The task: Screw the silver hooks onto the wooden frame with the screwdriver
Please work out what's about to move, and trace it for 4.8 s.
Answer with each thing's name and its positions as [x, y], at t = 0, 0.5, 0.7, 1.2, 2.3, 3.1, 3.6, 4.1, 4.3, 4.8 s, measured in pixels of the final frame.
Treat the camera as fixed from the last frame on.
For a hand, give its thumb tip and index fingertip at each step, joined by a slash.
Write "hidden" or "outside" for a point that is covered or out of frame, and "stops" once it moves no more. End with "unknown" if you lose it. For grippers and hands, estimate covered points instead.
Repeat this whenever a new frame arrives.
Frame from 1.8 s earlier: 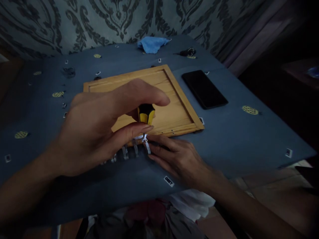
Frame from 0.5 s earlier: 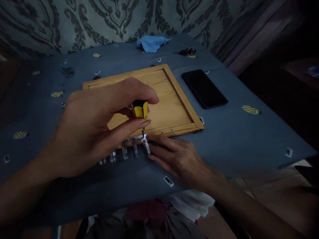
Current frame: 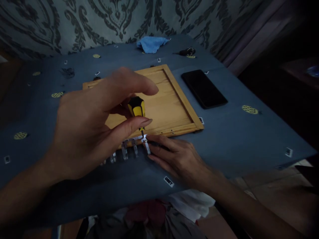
yellow and black screwdriver: [139, 113] [134, 109] [136, 112] [137, 113] [133, 115] [137, 114] [141, 119] [143, 119] [143, 120] [134, 110]
left hand: [148, 117]/[156, 97] [143, 107]/[148, 98] [145, 113]/[147, 102] [145, 113]/[148, 104] [144, 118]/[140, 108] [145, 119]/[150, 102] [154, 122]/[159, 111] unknown

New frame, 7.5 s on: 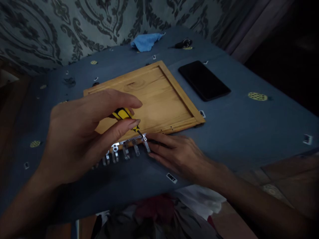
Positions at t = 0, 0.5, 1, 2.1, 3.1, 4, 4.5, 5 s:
yellow and black screwdriver: [126, 118] [126, 118] [131, 121] [141, 126] [124, 116] [131, 117] [136, 115] [132, 117]
left hand: [133, 118]/[139, 109] [137, 119]/[141, 109] [141, 124]/[147, 111] [141, 123]/[160, 126] [131, 116]/[131, 109] [139, 119]/[147, 108] [142, 116]/[148, 104] unknown

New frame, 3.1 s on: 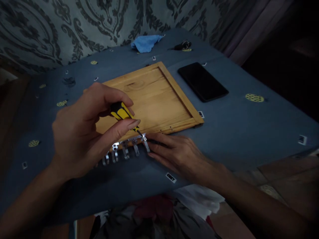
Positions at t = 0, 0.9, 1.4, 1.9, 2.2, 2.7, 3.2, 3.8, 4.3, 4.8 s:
yellow and black screwdriver: [125, 116] [132, 117] [137, 115] [133, 117] [130, 118] [133, 116] [135, 114] [142, 115] [120, 109] [127, 113]
left hand: [131, 116]/[132, 109] [140, 118]/[148, 108] [143, 116]/[149, 104] unknown

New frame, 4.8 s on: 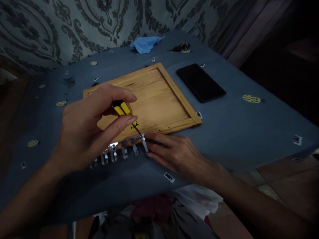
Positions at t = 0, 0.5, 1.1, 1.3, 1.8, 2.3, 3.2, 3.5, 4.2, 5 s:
yellow and black screwdriver: [126, 113] [133, 120] [140, 115] [138, 116] [141, 115] [128, 107] [89, 123] [127, 118] [169, 112] [160, 120]
left hand: [135, 117]/[139, 102] [144, 121]/[151, 109] [142, 120]/[160, 111] [150, 121]/[161, 112] [150, 119]/[166, 118] [137, 113]/[155, 89] [109, 127]/[99, 100] [142, 123]/[141, 107] [139, 153]/[132, 133] [126, 139]/[128, 127]
right hand: [148, 151]/[144, 148] [148, 150]/[144, 148] [148, 151]/[143, 146] [148, 150]/[143, 146] [148, 150]/[143, 147] [148, 150]/[143, 148] [157, 147]/[146, 143] [137, 143]/[127, 111] [155, 124]/[149, 121] [144, 131]/[142, 129]

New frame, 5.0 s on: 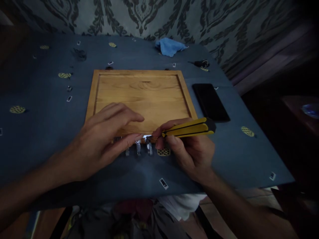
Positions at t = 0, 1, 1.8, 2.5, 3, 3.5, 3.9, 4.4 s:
yellow and black screwdriver: [185, 129] [180, 118] [176, 116] [171, 117] [168, 114] stops
left hand: [142, 137]/[145, 125] [187, 119]/[205, 116] [191, 120]/[185, 114] [181, 121]/[174, 115] [174, 116]/[171, 112] unknown
right hand: [165, 135]/[160, 132] [146, 158]/[148, 133] [146, 155]/[146, 136] stops

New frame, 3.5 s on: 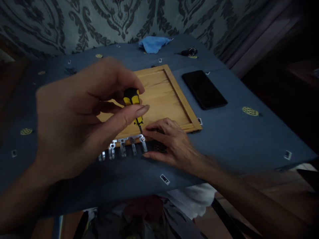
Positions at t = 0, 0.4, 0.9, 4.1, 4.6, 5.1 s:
right hand: [142, 154]/[141, 134] [142, 154]/[140, 134] [142, 154]/[140, 134] [149, 142]/[143, 139] [144, 138]/[139, 139] [144, 138]/[138, 137]

